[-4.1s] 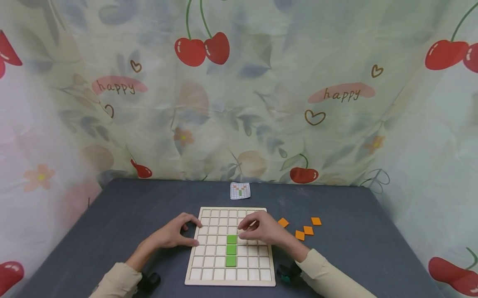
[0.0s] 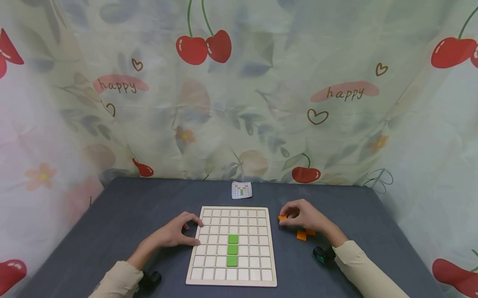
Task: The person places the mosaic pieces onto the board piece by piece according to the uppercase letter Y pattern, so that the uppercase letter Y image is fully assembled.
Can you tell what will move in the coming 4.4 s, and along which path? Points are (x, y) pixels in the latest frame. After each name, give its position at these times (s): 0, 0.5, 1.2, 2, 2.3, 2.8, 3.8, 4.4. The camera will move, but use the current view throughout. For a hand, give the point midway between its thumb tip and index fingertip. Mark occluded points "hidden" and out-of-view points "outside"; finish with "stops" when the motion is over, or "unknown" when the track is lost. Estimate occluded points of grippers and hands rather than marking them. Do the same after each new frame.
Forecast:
orange square mosaic tile: (283, 219) (279, 216) (268, 217) (246, 220) (236, 221) (227, 220) (218, 220) (217, 220)
right hand: (278, 217) (274, 215) (266, 214) (246, 217) (238, 218) (230, 217) (219, 216) (218, 216)

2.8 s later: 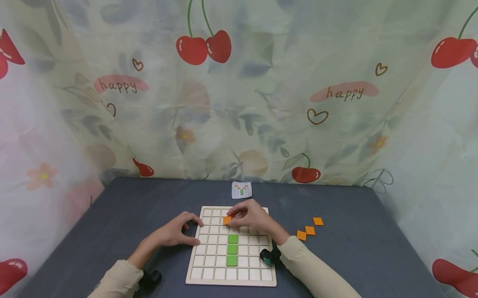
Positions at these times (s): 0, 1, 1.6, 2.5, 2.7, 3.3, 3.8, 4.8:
orange square mosaic tile: (227, 220) (218, 220) stops
right hand: (229, 217) (219, 215) (218, 216) (217, 217) (217, 216) (221, 213) (236, 215) (274, 222)

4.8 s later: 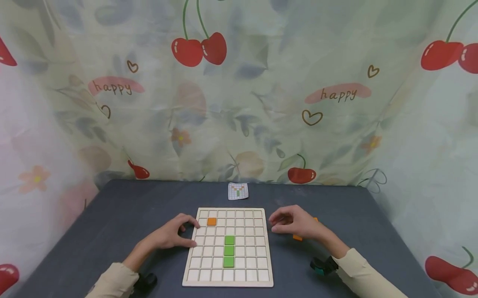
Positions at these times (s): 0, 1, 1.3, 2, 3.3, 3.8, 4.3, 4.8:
orange square mosaic tile: (297, 238) (297, 238) (297, 238) (298, 235) (295, 232) (290, 230) (284, 228) (278, 228)
right hand: (270, 223) (295, 230) (294, 231) (293, 232) (291, 230) (287, 228) (282, 226) (276, 226)

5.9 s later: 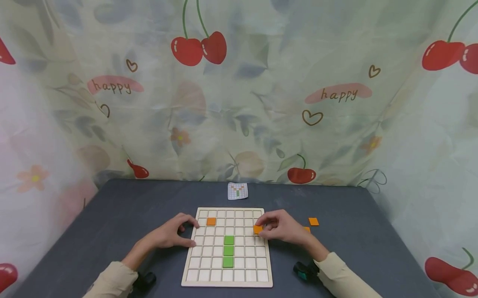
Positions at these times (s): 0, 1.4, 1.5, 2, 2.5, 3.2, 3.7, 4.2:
orange square mosaic tile: (258, 229) (229, 227) (229, 226) (224, 227) (222, 229) stops
right hand: (257, 227) (230, 225) (229, 224) (225, 224) (222, 226) stops

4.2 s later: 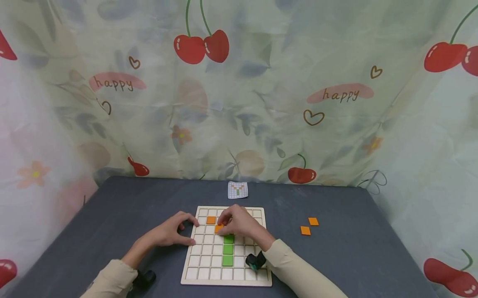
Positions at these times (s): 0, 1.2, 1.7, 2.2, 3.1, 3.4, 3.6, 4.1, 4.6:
right hand: (219, 226) (239, 221) (258, 225) (279, 224) (303, 227) stops

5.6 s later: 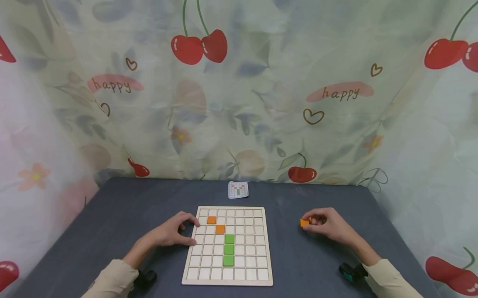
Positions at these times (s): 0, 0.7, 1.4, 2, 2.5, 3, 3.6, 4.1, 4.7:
orange square mosaic tile: (305, 223) (295, 226) (285, 227) (273, 228) (262, 228) (254, 227) (245, 228) (242, 228) (241, 228)
right hand: (301, 221) (292, 225) (282, 225) (272, 226) (262, 226) (253, 225) (244, 225) (241, 225) (240, 225)

